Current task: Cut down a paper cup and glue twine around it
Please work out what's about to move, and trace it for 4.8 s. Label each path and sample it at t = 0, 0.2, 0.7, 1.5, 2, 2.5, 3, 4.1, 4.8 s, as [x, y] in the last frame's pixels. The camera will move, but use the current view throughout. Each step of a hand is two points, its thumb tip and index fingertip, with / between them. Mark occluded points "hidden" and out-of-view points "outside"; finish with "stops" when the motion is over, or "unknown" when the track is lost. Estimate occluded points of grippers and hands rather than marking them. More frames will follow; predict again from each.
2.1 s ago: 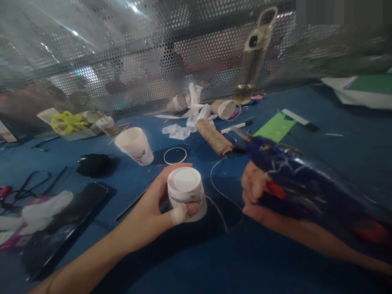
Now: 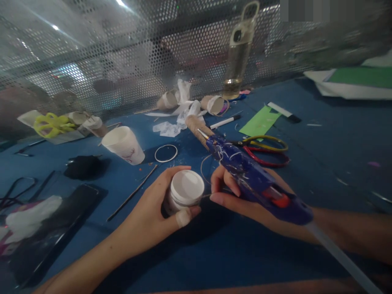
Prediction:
cut-down white paper cup: [186, 193] [188, 194] [191, 201] [194, 205] [194, 206] [193, 207] [192, 205] [190, 202] [171, 182]
blue hot glue gun: [257, 180] [258, 178] [260, 177] [263, 178] [261, 178] [261, 179] [258, 180] [257, 179] [268, 178]
loose strand of twine: [208, 196] [209, 196] [212, 196] [214, 197] [214, 197] [213, 198] [212, 199] [211, 196] [199, 191]
left hand: [199, 206]/[189, 171] [202, 210]/[193, 173] [203, 218]/[198, 180] [206, 220]/[203, 184] [207, 222]/[203, 183] [205, 222]/[202, 182] [206, 217]/[202, 185] [209, 214]/[198, 179] [182, 196]/[173, 165]
right hand: [210, 195]/[238, 196] [210, 194]/[239, 197] [213, 196]/[243, 197] [213, 198]/[244, 198] [213, 201]/[243, 197] [212, 199]/[241, 199] [212, 201]/[236, 201] [210, 197]/[237, 199] [219, 201]/[222, 196]

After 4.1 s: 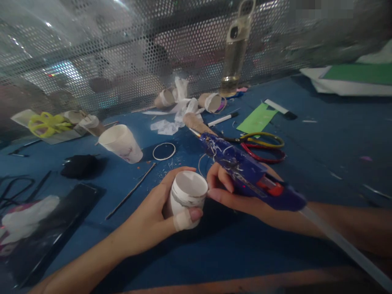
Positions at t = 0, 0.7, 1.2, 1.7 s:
cut-down white paper cup: [187, 198] [168, 179] [160, 175] [156, 172]
blue hot glue gun: [252, 173] [262, 172] [251, 175] [247, 179]
loose strand of twine: [208, 191] [196, 187] stops
left hand: [205, 208]/[195, 175] [179, 192]/[170, 162] [174, 192]/[164, 159] [169, 180]/[162, 159]
right hand: [206, 192]/[233, 193] [215, 195]/[218, 191] [213, 189]/[227, 191] [215, 185]/[234, 181]

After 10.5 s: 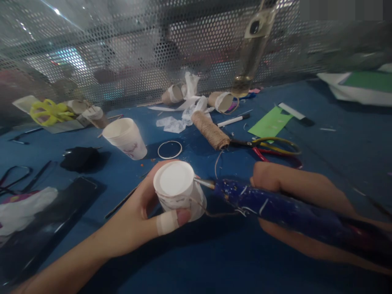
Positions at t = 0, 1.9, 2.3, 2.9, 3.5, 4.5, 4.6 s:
cut-down white paper cup: [180, 190] [179, 194] [186, 195] [192, 192] [195, 200] [205, 216] [205, 216]
blue hot glue gun: hidden [307, 220] [304, 191] [301, 199] [293, 183] [286, 181] [287, 181]
loose strand of twine: [216, 215] [216, 215] [216, 215] [225, 197] [225, 197] [231, 204] [232, 204]
left hand: [189, 220]/[187, 170] [186, 217]/[189, 174] [200, 213]/[192, 175] [209, 207]/[194, 171] [215, 219]/[201, 181] [216, 244]/[219, 196] [217, 244]/[220, 197]

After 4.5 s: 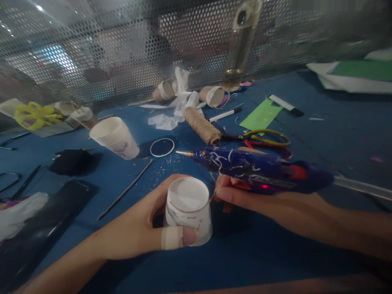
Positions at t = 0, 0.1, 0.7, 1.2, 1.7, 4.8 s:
cut-down white paper cup: [189, 210] [189, 210] [192, 213] [193, 216] [188, 207] [161, 188]
blue hot glue gun: [262, 170] [263, 170] [259, 174] [261, 176] [261, 170] [278, 206]
loose strand of twine: [213, 196] [213, 196] [217, 192] [217, 197] [213, 190] [192, 166]
left hand: [198, 236]/[204, 190] [198, 236]/[204, 190] [199, 239]/[205, 197] [204, 248]/[209, 203] [198, 233]/[199, 182] [166, 214]/[168, 158]
right hand: [210, 193]/[225, 199] [210, 193]/[227, 201] [214, 201]/[229, 201] [216, 202]/[226, 194] [214, 186]/[221, 188] [238, 206]/[260, 209]

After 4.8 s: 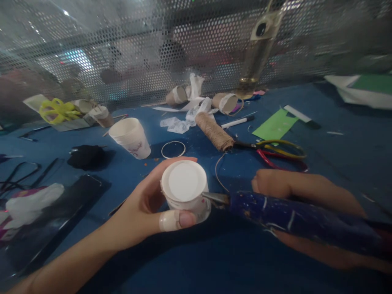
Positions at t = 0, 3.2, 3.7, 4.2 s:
blue hot glue gun: [309, 222] [307, 236] [310, 235] hidden
right hand: [262, 217]/[288, 223] [266, 208]/[275, 226] [265, 210]/[280, 218] unknown

